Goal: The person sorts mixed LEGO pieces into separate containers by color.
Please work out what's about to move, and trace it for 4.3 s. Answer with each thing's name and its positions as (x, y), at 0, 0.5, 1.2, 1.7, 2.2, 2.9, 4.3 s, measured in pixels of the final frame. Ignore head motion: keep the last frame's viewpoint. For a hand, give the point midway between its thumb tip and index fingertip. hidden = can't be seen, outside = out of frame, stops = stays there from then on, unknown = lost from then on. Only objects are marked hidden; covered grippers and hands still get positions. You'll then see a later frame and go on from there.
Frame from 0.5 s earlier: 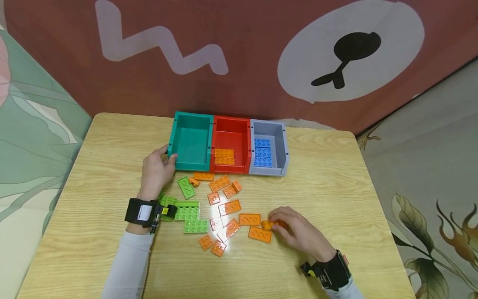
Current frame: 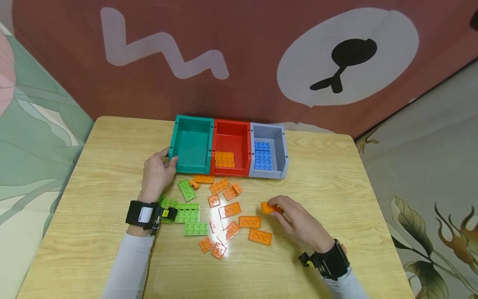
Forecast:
orange 2x4 LEGO plate: (270, 208) (253, 188) (232, 146) (227, 143) (223, 146) stops
orange 2x4 LEGO plate: (249, 222) (249, 222) (249, 222) (249, 222) (249, 222) (249, 222) (253, 212)
right hand: (270, 211) (253, 193) (232, 152) (227, 147) (223, 147) (230, 156) (253, 215)

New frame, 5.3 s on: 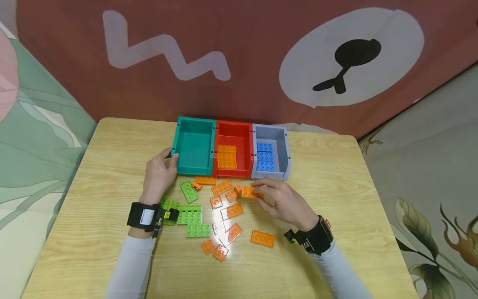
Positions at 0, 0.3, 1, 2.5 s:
orange 2x4 LEGO plate: (252, 192) (241, 163) (228, 144) (225, 141)
right hand: (255, 199) (244, 169) (231, 149) (231, 153)

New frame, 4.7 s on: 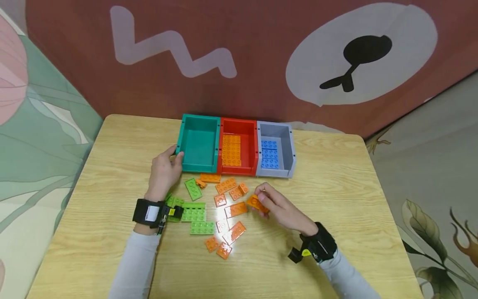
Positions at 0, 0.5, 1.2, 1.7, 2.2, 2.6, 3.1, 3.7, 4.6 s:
orange 2x4 LEGO plate: (258, 204) (244, 172) (231, 139) stops
orange 2x4 LEGO plate: (236, 210) (236, 210) (236, 210) (236, 210) (236, 210) (236, 210) (232, 211) (236, 211) (250, 212)
right hand: (259, 198) (248, 175) (230, 142) (229, 137) (228, 138) (230, 159) (230, 210) (236, 212) (252, 215)

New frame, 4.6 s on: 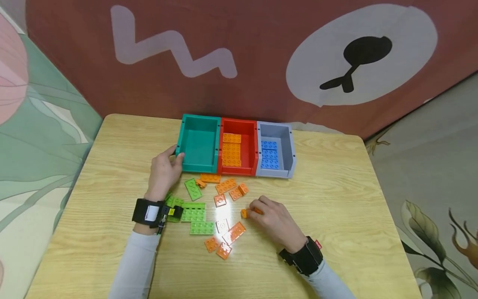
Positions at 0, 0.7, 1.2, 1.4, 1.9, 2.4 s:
orange 2x4 LEGO plate: (250, 213) (247, 212) (243, 171) (240, 162) (233, 149) (232, 145)
right hand: (252, 216) (248, 216) (245, 177) (241, 166) (234, 150) (230, 147)

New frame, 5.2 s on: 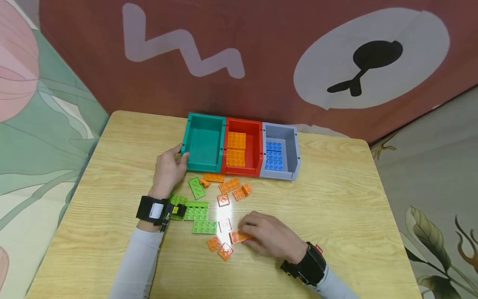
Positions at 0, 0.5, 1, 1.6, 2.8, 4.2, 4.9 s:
orange 2x4 LEGO plate: (240, 237) (237, 191) (234, 160) (234, 154) stops
orange 2x4 LEGO plate: (229, 186) (229, 186) (229, 186) (229, 186) (229, 186) (235, 165) (234, 160)
right hand: (244, 240) (243, 196) (238, 166) (236, 157) (231, 200) (235, 170) (233, 162)

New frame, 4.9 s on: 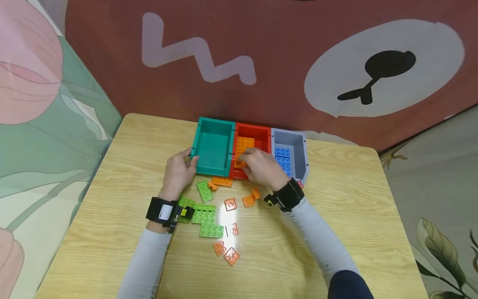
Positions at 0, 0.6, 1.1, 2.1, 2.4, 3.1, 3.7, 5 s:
orange 2x4 LEGO plate: (222, 182) (220, 181) (221, 183) (227, 189) (229, 191) (233, 195) (242, 173) (244, 164)
right hand: (242, 166) (227, 184) (224, 195) (232, 190) (238, 189) (235, 196) (241, 180) (236, 193)

